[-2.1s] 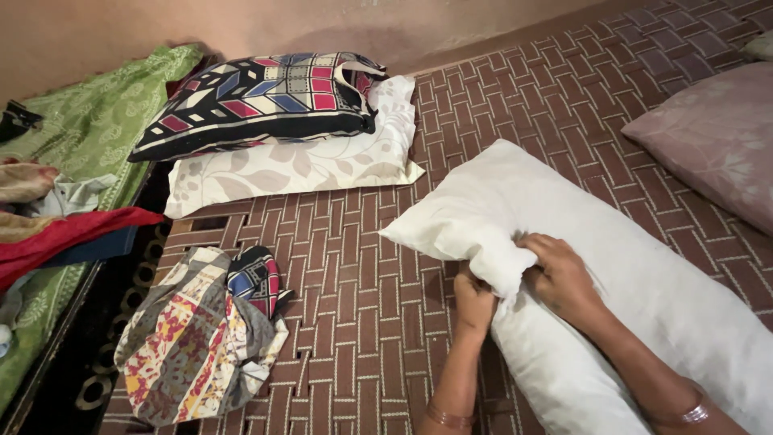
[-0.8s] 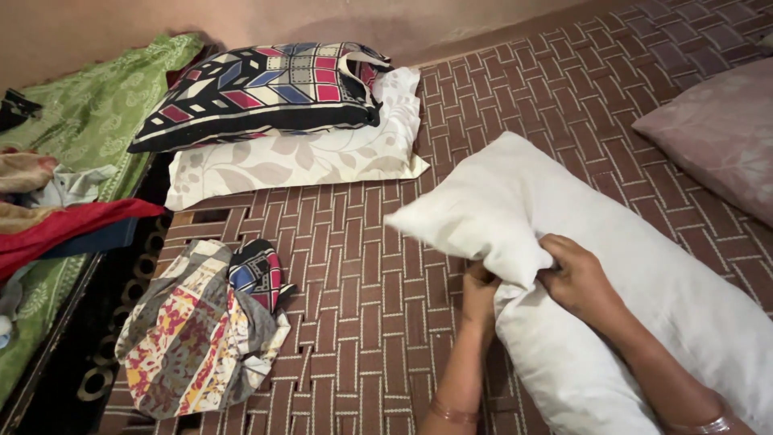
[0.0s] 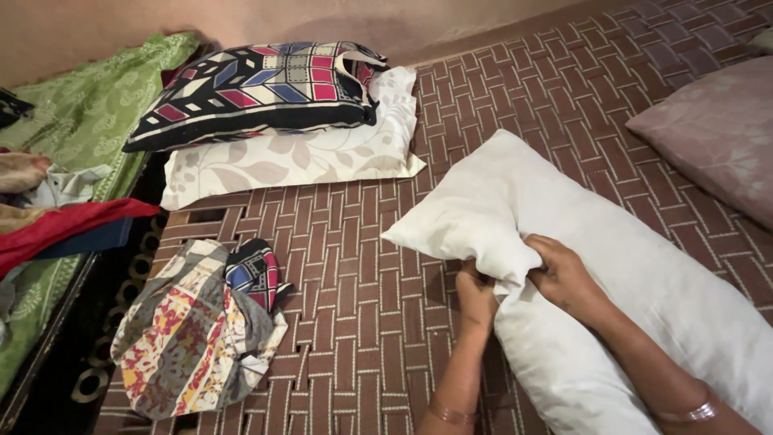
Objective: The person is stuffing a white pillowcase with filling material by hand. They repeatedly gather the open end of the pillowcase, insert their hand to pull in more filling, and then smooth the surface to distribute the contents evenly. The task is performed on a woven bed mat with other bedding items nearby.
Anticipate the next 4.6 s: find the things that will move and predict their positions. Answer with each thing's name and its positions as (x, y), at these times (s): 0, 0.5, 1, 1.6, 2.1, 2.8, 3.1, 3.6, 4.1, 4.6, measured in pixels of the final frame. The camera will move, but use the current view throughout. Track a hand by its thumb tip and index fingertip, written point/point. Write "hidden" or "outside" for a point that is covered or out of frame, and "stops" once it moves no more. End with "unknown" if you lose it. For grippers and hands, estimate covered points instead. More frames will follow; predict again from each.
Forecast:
left hand: (499, 271)/(493, 255) (510, 275)/(499, 254) (472, 257)/(448, 238) (477, 256)/(472, 238) (495, 262)/(494, 250) (487, 261)/(482, 249) (503, 269)/(492, 246) (507, 274)/(504, 258) (479, 258)/(474, 246) (517, 271)/(510, 261)
right hand: (530, 273)/(519, 244) (526, 273)/(520, 246) (531, 256)/(533, 242) (530, 252)/(534, 236) (515, 264)/(522, 243) (536, 253)/(542, 231) (520, 271)/(522, 243) (522, 269)/(525, 238) (565, 245)/(577, 228) (531, 259)/(537, 253)

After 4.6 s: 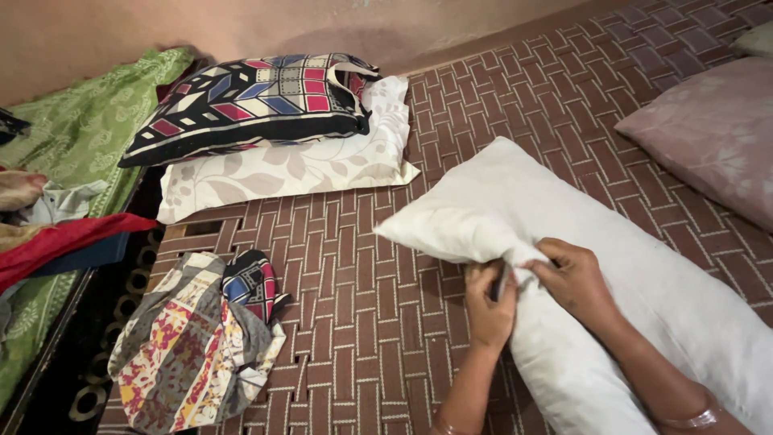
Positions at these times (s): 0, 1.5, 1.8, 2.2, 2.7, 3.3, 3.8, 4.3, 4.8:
plain white pillow: (589, 284) (593, 288) (590, 290) (590, 288) (593, 289) (590, 285) (586, 283) (587, 274) (582, 269)
left hand: (511, 274)/(504, 264) (496, 268)/(492, 259) (484, 264)/(482, 254) (494, 269)/(495, 255) (493, 264)/(491, 255) (496, 264)/(494, 256) (505, 269)/(506, 253) (509, 283)/(509, 263) (487, 270)/(484, 248)
right hand: (525, 261)/(531, 254) (513, 271)/(517, 256) (548, 237)/(553, 225) (518, 271)/(514, 250) (512, 271)/(509, 249) (511, 267)/(513, 252) (533, 242)/(540, 227) (526, 249)/(535, 234) (524, 245)/(530, 223)

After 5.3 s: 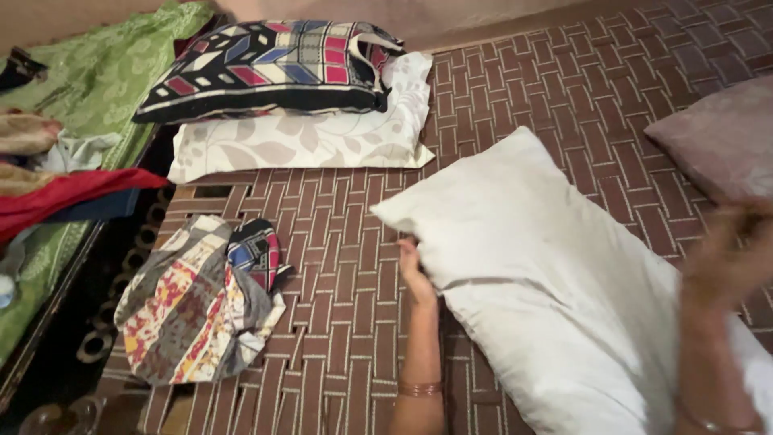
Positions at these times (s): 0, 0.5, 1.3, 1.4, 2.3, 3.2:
plain white pillow: (568, 278) (570, 298) (609, 265) (608, 264) (630, 279) (598, 280)
left hand: (404, 240)/(419, 226) (357, 250)/(358, 242) (492, 253)/(496, 251) (492, 255)/(499, 252) (492, 268)/(490, 261) (504, 266)/(505, 251)
right hand: (672, 218)/(689, 212) (548, 249)/(596, 217) (539, 210)/(563, 174) (532, 213)/(557, 181) (611, 367)/(607, 339) (564, 230)/(555, 239)

